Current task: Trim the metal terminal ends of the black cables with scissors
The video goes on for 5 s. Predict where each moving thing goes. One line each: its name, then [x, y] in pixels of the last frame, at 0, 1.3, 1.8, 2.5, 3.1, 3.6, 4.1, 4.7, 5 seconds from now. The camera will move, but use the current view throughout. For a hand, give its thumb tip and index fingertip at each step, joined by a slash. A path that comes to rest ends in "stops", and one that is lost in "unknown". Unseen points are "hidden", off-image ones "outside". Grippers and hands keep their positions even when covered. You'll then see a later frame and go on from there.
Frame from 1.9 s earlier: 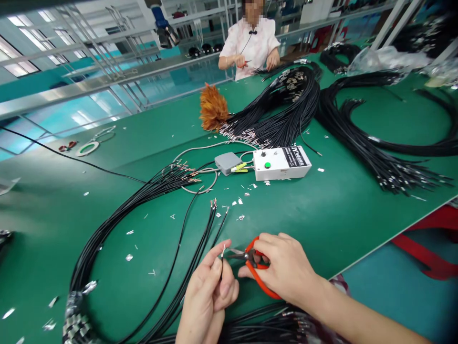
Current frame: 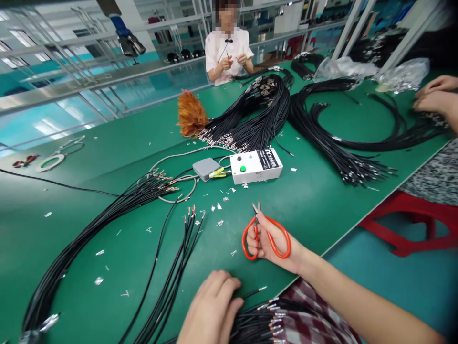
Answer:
red-handled scissors: [263, 235] [252, 261] [254, 272] [259, 256] [258, 257] [271, 291] [265, 283] [271, 288] [268, 286]
black cable with metal tip: [248, 295] [220, 278] [220, 269] [223, 269] [223, 267] [225, 264] [226, 267] [222, 264] [221, 263]
left hand: [238, 291]/[242, 286] [230, 277]/[235, 277] [226, 275]/[228, 276] [232, 273]/[232, 277] [226, 269]/[229, 277] [229, 271]/[232, 275] [231, 273]/[235, 278] [223, 273]/[227, 271] [225, 267]/[226, 272]
right hand: [258, 211]/[256, 239] [233, 263]/[235, 261] [232, 278]/[238, 268] [234, 260]/[244, 257] [231, 257]/[246, 255] [243, 294]/[273, 296] [235, 295]/[270, 294] [243, 294]/[281, 290] [240, 298]/[274, 288]

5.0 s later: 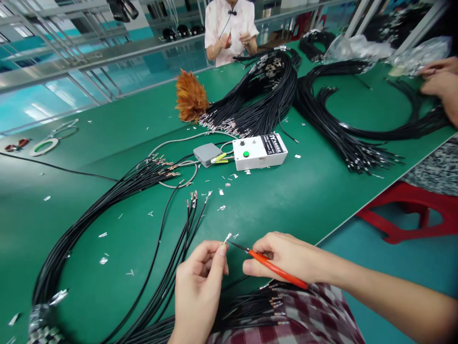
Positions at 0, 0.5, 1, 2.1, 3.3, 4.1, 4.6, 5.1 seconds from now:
red-handled scissors: [270, 266] [264, 263] [258, 264] [266, 244] [257, 239] [246, 244] stops
black cable with metal tip: [224, 244] [229, 246] [229, 246] [241, 279] [223, 245] [212, 245] [216, 246] [217, 246]
left hand: [229, 247]/[229, 253] [232, 249]/[234, 260] [231, 249]/[233, 262] [242, 281]/[253, 286] [228, 244]/[225, 232] [216, 244]/[218, 231] [221, 243]/[221, 231] [222, 244]/[222, 232]
right hand: [243, 276]/[277, 268] [238, 276]/[267, 269] [236, 270]/[268, 270] [255, 284]/[256, 264] [227, 241]/[246, 239] [230, 251]/[250, 248] [231, 248]/[251, 243] [230, 253]/[253, 246]

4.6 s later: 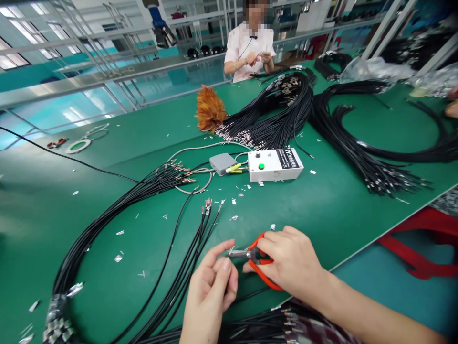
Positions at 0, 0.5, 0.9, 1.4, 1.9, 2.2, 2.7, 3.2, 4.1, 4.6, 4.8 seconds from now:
red-handled scissors: [258, 258] [260, 261] [260, 261] [261, 262] [265, 267] [262, 270] [263, 268] [279, 253] [281, 257] [293, 237] [296, 233]
black cable with metal tip: [229, 257] [230, 257] [231, 256] [232, 258] [232, 257] [230, 255] [233, 258] [230, 257] [170, 217] hidden hidden
left hand: [235, 254]/[234, 242] [236, 255]/[234, 243] [238, 254]/[235, 243] [239, 255]/[238, 243] [236, 254]/[237, 243] [234, 253]/[234, 249] [238, 257]/[237, 265] [235, 256]/[237, 262] [178, 216]/[180, 220] [222, 255]/[226, 247] [230, 256]/[233, 248]
right hand: [243, 261]/[263, 258] [243, 266]/[265, 261] [243, 267]/[265, 263] [245, 270]/[265, 261] [246, 278]/[272, 276] [243, 277]/[270, 279] [247, 267]/[267, 268] [247, 260]/[265, 275] [257, 257]/[284, 261] [271, 228]/[277, 241] [274, 226]/[280, 239]

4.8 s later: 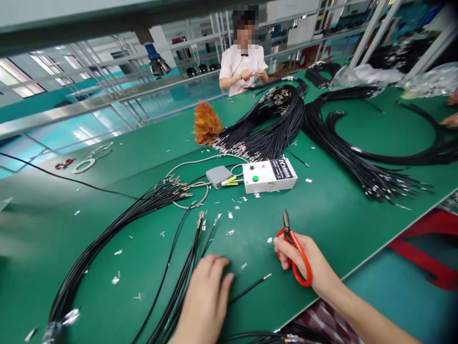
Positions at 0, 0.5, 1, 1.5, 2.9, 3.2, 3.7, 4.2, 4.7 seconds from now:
red-handled scissors: [293, 248] [287, 269] [281, 276] [280, 276] [276, 285] [276, 281] [283, 273] [291, 310] [291, 297]
black cable with metal tip: [247, 290] [250, 280] [240, 277] [244, 281] [242, 276] [241, 276] [243, 278] [242, 271] [242, 273]
left hand: [228, 274]/[231, 265] [254, 283]/[259, 285] [245, 282]/[247, 287] [247, 290]/[255, 291] [245, 286]/[252, 286] [247, 287]/[252, 290] [246, 282]/[251, 293] [247, 279]/[248, 287] [248, 283]/[250, 292]
right hand: [270, 241]/[278, 255] [263, 264]/[268, 263] [256, 275]/[258, 277] [258, 277]/[260, 274] [257, 275]/[259, 269] [256, 272]/[261, 269] [251, 273]/[267, 274] [264, 312]/[300, 315] [257, 306]/[287, 328]

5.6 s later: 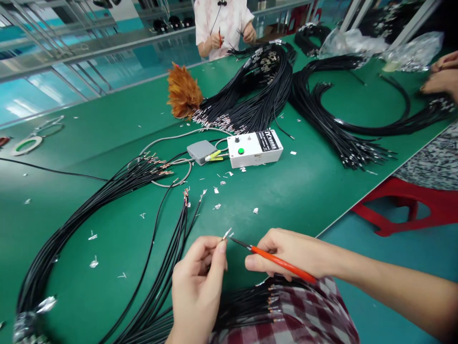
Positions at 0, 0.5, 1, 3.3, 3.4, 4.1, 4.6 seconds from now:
red-handled scissors: [274, 260] [269, 261] [266, 262] [269, 234] [267, 233] [257, 241] [250, 241]
black cable with metal tip: [223, 241] [229, 242] [226, 243] [231, 248] [228, 245] [221, 241] [218, 242]
left hand: [228, 244]/[229, 252] [234, 245]/[235, 256] [228, 244]/[230, 256] [235, 251]/[238, 253] [234, 248]/[234, 252] [227, 242]/[226, 229] [224, 240]/[224, 229]
right hand: [247, 268]/[279, 276] [242, 273]/[274, 264] [240, 275]/[270, 273] [239, 239]/[257, 232] [235, 240]/[252, 230] [234, 241]/[245, 240] [234, 249]/[253, 241]

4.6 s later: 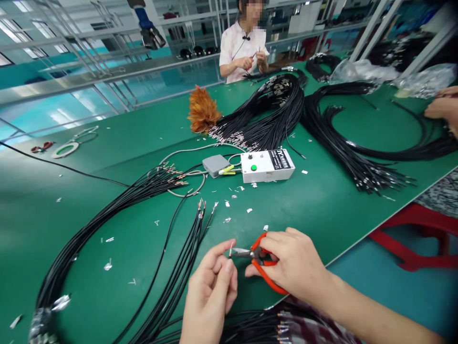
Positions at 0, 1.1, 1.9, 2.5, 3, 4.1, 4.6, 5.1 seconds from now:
red-handled scissors: [260, 259] [262, 258] [260, 256] [266, 264] [263, 259] [283, 221] [285, 258] [277, 275]
black cable with metal tip: hidden hidden hidden hidden hidden hidden [254, 272] [242, 267]
right hand: [244, 265]/[263, 259] [247, 266]/[269, 260] [245, 280]/[266, 259] [246, 285]/[271, 272] [244, 270]/[270, 263] [276, 200]/[263, 212] [263, 262]/[264, 267] [252, 282]/[257, 276]

